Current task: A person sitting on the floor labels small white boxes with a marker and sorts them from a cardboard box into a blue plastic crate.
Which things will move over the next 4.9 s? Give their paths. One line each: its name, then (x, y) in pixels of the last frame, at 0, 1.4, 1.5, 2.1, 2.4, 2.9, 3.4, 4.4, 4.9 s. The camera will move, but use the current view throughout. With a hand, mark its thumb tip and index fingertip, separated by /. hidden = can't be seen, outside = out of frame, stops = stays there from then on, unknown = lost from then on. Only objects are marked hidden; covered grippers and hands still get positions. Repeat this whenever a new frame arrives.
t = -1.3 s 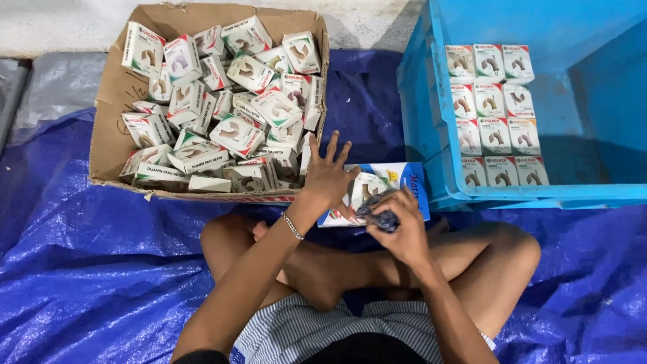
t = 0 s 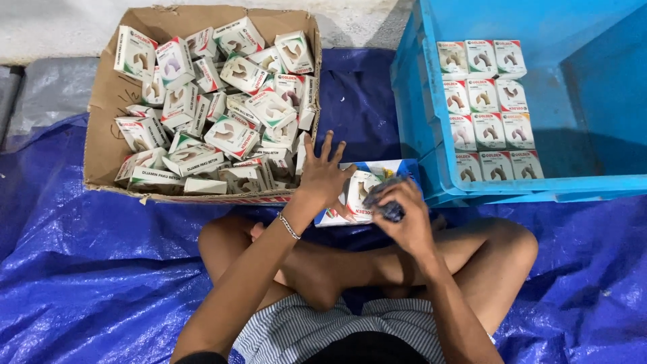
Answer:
dark blue-grey patterned cloth: (384, 202) (406, 200) (407, 195) (398, 181) (373, 183) (382, 189) (375, 204) (364, 191) (364, 186)
left hand: (344, 219)/(354, 170) (372, 177)/(358, 190) (369, 166)/(362, 174) (355, 220)/(357, 171) (357, 219)/(352, 169) (352, 218)/(356, 170) stops
right hand: (373, 209)/(380, 205) (382, 199)/(390, 184) (382, 192)/(391, 182) (388, 180)/(395, 163) (363, 190)/(364, 174) (377, 191)/(374, 180) (368, 212)/(366, 199) (351, 202)/(351, 189) (357, 193)/(359, 179)

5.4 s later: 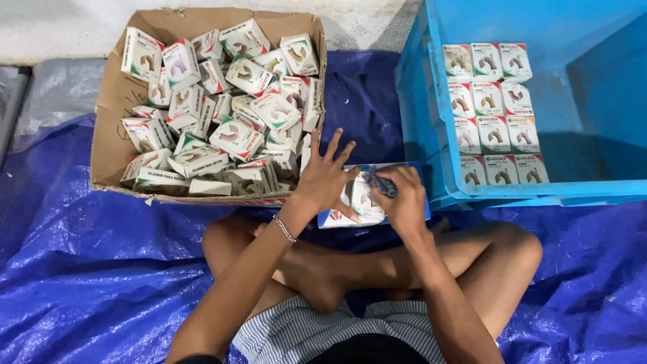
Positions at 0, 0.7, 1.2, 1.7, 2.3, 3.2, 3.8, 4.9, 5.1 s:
dark blue-grey patterned cloth: (382, 185) (369, 189) (379, 185) (389, 188) (387, 192) (374, 199) (374, 196) (374, 187) (380, 206)
right hand: (374, 189)/(377, 174) (358, 196)/(361, 184) (369, 185)/(372, 174) (380, 191)/(385, 180) (376, 191)/(380, 181) (356, 213)/(359, 201) (358, 208)/(359, 196) (362, 192)/(364, 182) (363, 217)/(365, 206)

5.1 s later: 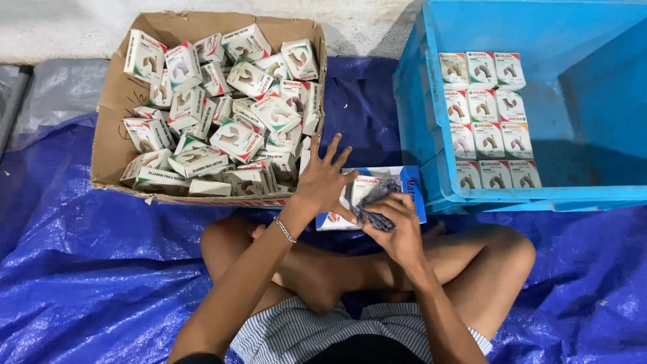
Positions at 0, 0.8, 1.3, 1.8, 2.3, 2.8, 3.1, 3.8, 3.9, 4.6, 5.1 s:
small white Golden box: (367, 199) (367, 198) (365, 198) (368, 199) (364, 198) (369, 199) (369, 199) (359, 187) (366, 184) (477, 114) (476, 91)
dark blue-grey patterned cloth: (378, 208) (390, 202) (373, 192) (390, 194) (374, 192) (393, 199) (400, 195) (394, 201) stops
left hand: (358, 224)/(357, 175) (359, 226)/(356, 175) (361, 225)/(357, 174) (360, 225)/(358, 175) (358, 223)/(357, 173) (358, 224)/(356, 177) (359, 227)/(358, 171) (344, 217)/(343, 163) (351, 215)/(350, 157) (456, 148)/(457, 85) (455, 115)/(453, 77)
right hand: (362, 218)/(364, 208) (379, 208)/(378, 200) (363, 199)/(359, 187) (379, 203)/(379, 193) (362, 200)/(358, 192) (385, 203)/(390, 193) (395, 196)/(397, 186) (364, 227)/(383, 162) (373, 224)/(384, 159) (488, 147)/(491, 87) (484, 111)/(479, 72)

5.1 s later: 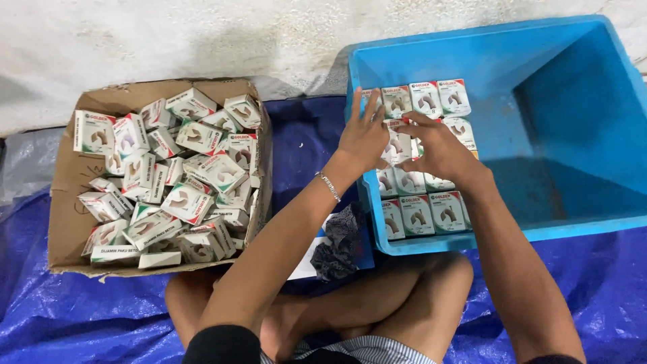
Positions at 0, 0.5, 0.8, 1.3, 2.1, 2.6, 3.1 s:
small white Golden box: hidden hidden hidden hidden hidden (244, 174) (239, 192)
left hand: (385, 164)/(379, 128) (390, 145)/(384, 134) (385, 145)/(385, 136) (395, 142)/(393, 148) (251, 172)/(251, 171) (238, 188)/(237, 186) (241, 220)/(236, 168)
right hand: (404, 167)/(394, 130) (388, 154)/(382, 141) (387, 149)/(384, 145) (399, 154)/(400, 141) (240, 186)/(249, 179) (249, 182)/(234, 151) (234, 215)/(212, 169)

